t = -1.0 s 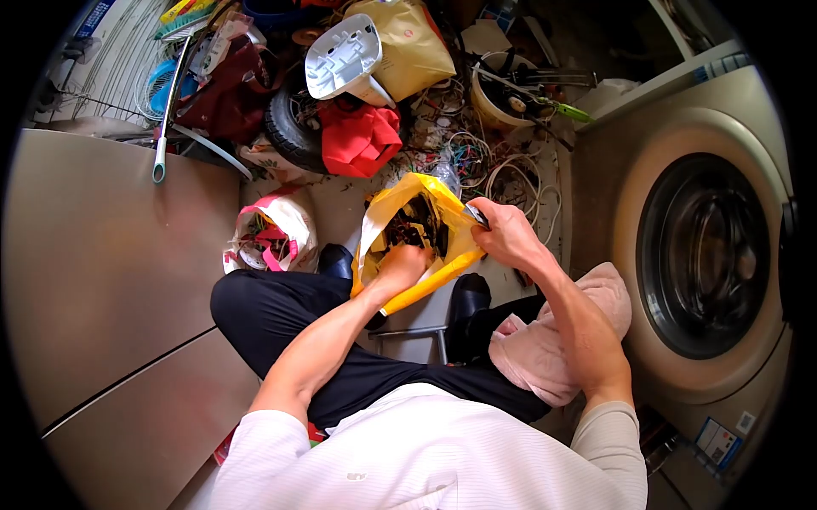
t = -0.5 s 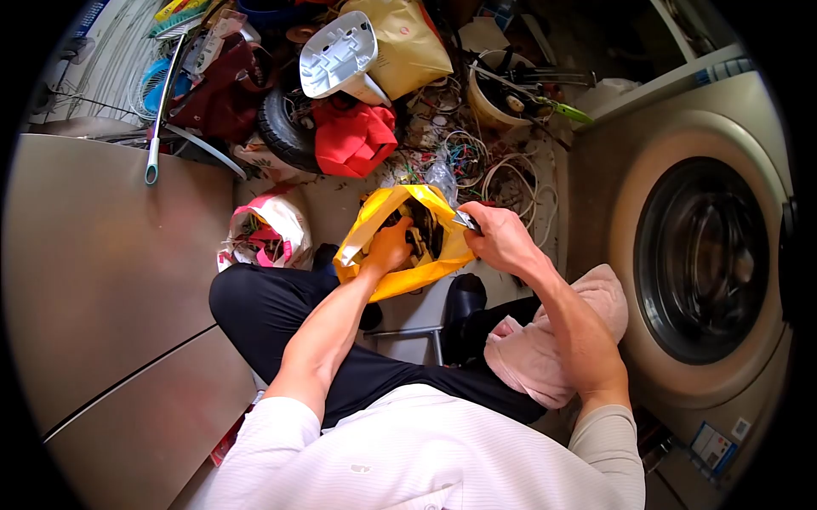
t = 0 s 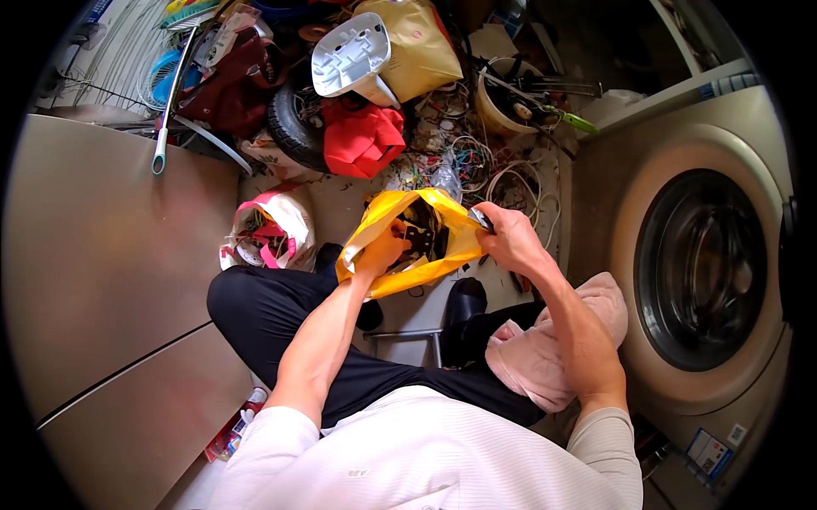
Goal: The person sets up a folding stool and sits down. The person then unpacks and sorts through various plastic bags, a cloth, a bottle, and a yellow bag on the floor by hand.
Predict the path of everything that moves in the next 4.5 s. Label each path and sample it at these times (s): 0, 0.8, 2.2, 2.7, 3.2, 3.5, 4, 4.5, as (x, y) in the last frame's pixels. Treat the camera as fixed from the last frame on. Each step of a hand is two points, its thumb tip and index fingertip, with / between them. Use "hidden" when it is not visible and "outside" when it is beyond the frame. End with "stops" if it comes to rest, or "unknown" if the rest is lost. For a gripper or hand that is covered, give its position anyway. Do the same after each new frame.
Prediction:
yellow bag of scrap parts: (412, 240) (411, 238) (337, 234) (293, 229) (301, 217) (295, 213) (305, 208) (311, 211)
small black-handled cutters: (483, 221) (479, 209) (393, 168) (337, 179) (349, 168) (350, 163) (366, 156) (365, 162)
left hand: (407, 244)/(402, 232) (387, 258)/(389, 236) (283, 227)/(291, 221) (246, 234)/(245, 227) (299, 246)/(300, 235) (300, 202)/(300, 194) (305, 198)/(307, 190) (290, 198)/(297, 195)
right hand: (482, 234)/(475, 214) (480, 223)/(474, 207) (380, 182)/(388, 178) (334, 191)/(342, 183) (340, 175)/(344, 172) (342, 171)/(347, 168) (360, 167)/(362, 162) (365, 169)/(365, 165)

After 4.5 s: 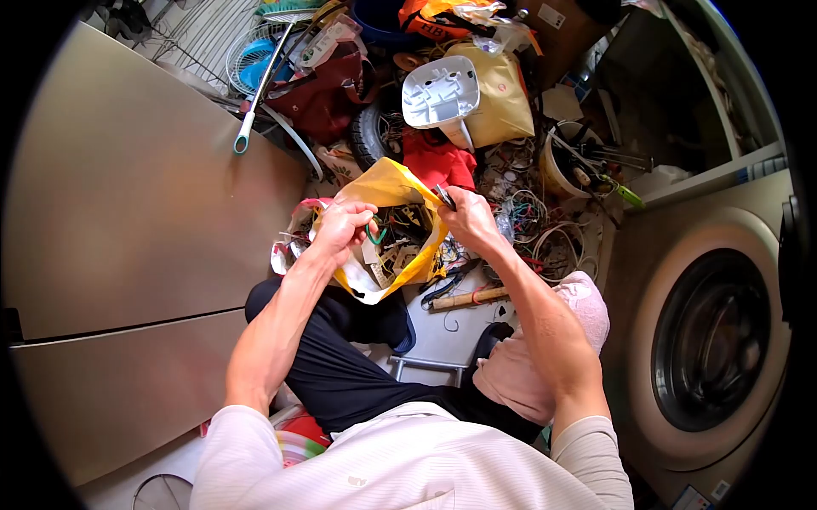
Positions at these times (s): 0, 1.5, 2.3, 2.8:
yellow bag of scrap parts: (387, 229) (390, 233) (388, 231) (334, 212)
white bag with pink handles: (294, 237) (302, 243) (279, 293) (279, 293)
small black-handled cutters: (444, 198) (438, 207) (441, 207) (374, 167)
left hand: (369, 212)/(375, 211) (330, 275)/(325, 278) (323, 237)/(325, 248) (284, 212)/(291, 207)
right hand: (444, 204)/(443, 200) (424, 219)/(433, 213) (427, 220)/(437, 209) (366, 178)/(370, 172)

